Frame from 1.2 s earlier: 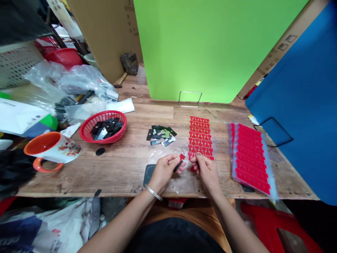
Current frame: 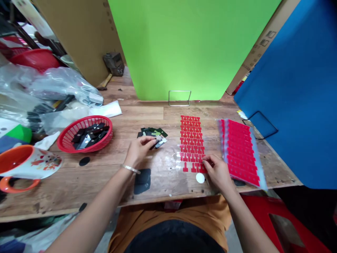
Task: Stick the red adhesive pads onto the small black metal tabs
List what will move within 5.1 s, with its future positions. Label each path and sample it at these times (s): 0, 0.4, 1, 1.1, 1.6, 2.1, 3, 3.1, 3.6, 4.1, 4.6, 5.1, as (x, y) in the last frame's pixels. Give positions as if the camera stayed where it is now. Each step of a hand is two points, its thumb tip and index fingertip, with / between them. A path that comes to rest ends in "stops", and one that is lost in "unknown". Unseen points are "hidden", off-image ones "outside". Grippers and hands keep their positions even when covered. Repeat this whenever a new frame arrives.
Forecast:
small black metal tab: (156, 141) (185, 161) (191, 158) (191, 158) (190, 158) (187, 163) (186, 162) (186, 162) (184, 162) (185, 164) (185, 164) (185, 167)
red adhesive pad: hidden hidden hidden hidden (206, 160) (191, 163) (190, 163) (190, 163) (187, 164) (188, 162) (187, 162) (188, 165)
left hand: (156, 139)/(155, 138) (189, 162)/(185, 161) (193, 160)/(192, 160) (194, 160)/(191, 160) (191, 162)/(192, 158) (190, 168)/(191, 161) (192, 168)/(193, 159) (192, 168)/(193, 159) (189, 165)/(189, 160) (190, 166)/(189, 161) (190, 166)/(190, 162) (190, 169)/(191, 166)
right hand: (206, 161)/(203, 161) (202, 165)/(199, 165) (201, 165)/(198, 166) (202, 165)/(199, 165) (206, 162)/(209, 160) (191, 164)/(195, 163) (190, 164)/(192, 162) (190, 164)/(192, 162) (191, 164)/(190, 163) (192, 160)/(191, 161) (192, 160)/(194, 158) (191, 159)/(190, 166)

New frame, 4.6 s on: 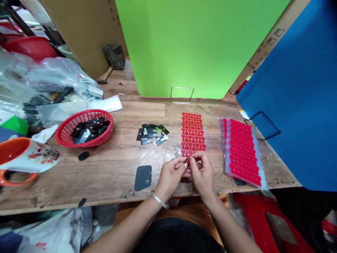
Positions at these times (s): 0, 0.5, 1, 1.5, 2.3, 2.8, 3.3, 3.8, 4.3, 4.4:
small black metal tab: hidden hidden hidden (141, 139) (174, 169) (176, 165) (169, 162) (168, 161) (189, 161) (193, 161)
left hand: (192, 164)/(191, 160) (192, 167)/(192, 164) (103, 126)/(97, 118) (143, 137)/(138, 135) (171, 165)/(174, 164) (176, 163)/(175, 168) (165, 164)/(166, 165) (166, 164)/(165, 165) (192, 161)/(192, 161) (197, 161)/(196, 161)
right hand: (193, 158)/(195, 156) (193, 157)/(191, 164) (201, 159)/(197, 162) (199, 161)/(195, 165) (181, 165)/(181, 164) (178, 169)/(178, 172) (177, 169)/(170, 157) (177, 168)/(172, 156) (208, 163)/(206, 164) (208, 163)/(205, 163)

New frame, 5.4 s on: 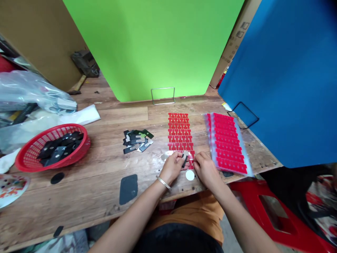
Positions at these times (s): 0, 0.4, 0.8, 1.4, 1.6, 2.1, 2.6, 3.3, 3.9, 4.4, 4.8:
small black metal tab: (184, 160) (184, 160) (184, 160) (179, 162) (179, 162) (179, 162) (179, 163) (179, 165) (175, 166) hidden hidden
red adhesive pad: (194, 160) (197, 162) (190, 161) (183, 163) (183, 163) (182, 164) (181, 162) (180, 162) (177, 164) hidden hidden
left hand: (187, 157)/(187, 158) (186, 158)/(187, 158) (188, 167)/(186, 159) (184, 168)/(184, 160) (184, 168)/(184, 159) (184, 166)/(185, 159) (184, 166)/(183, 161) (183, 166)/(183, 161) (180, 170)/(180, 164) (66, 139)/(60, 131) (130, 152)/(128, 147)
right hand: (196, 162)/(194, 165) (201, 162)/(200, 163) (188, 162)/(191, 160) (183, 164)/(184, 162) (182, 164)/(184, 162) (182, 164)/(184, 163) (187, 160)/(184, 161) (185, 160)/(185, 162) (177, 160)/(177, 165) (191, 157)/(188, 157) (194, 158)/(190, 159)

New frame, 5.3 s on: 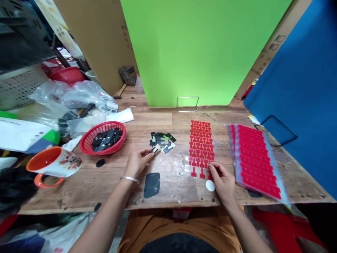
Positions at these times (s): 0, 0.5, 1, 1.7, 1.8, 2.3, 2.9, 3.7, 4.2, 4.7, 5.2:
small black metal tab: (155, 149) (170, 158) (183, 148) (187, 147) (187, 147) (184, 160) (186, 166) (187, 166) (186, 166) (187, 168) (187, 170)
red adhesive pad: hidden hidden hidden (194, 160) (195, 159) (196, 164) (191, 167) stops
left hand: (157, 154)/(154, 151) (171, 161)/(169, 159) (185, 149)/(185, 149) (188, 151)/(190, 151) (189, 151)/(190, 151) (189, 164)/(186, 158) (192, 174)/(192, 162) (193, 174)/(193, 162) (191, 170)/(191, 162) (193, 171)/(192, 163) (193, 173)/(192, 166)
right hand: (212, 167)/(210, 165) (196, 159)/(193, 160) (193, 158)/(191, 157) (195, 162)/(195, 161) (196, 161)/(197, 160) (194, 165)/(199, 165) (190, 168)/(193, 167) (190, 169)/(191, 167) (191, 171)/(190, 168) (194, 165)/(192, 166) (192, 166)/(193, 166)

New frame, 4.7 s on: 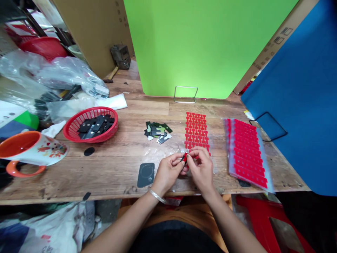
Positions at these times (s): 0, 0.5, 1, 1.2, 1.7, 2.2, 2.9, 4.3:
small black metal tab: (183, 159) (184, 161) (185, 165) (183, 167) hidden hidden hidden hidden
left hand: (189, 162)/(189, 154) (189, 164)/(189, 157) (191, 168)/(191, 162) (187, 166)/(187, 161) (112, 126)/(107, 119) (166, 140)/(163, 138) (186, 146)/(183, 147) (192, 154)/(191, 148)
right hand: (191, 156)/(189, 157) (189, 157)/(190, 157) (188, 157)/(189, 163) (193, 153)/(188, 160) (196, 160)/(192, 159) (201, 157)/(197, 157) (203, 153)/(200, 153) (200, 153)/(204, 152)

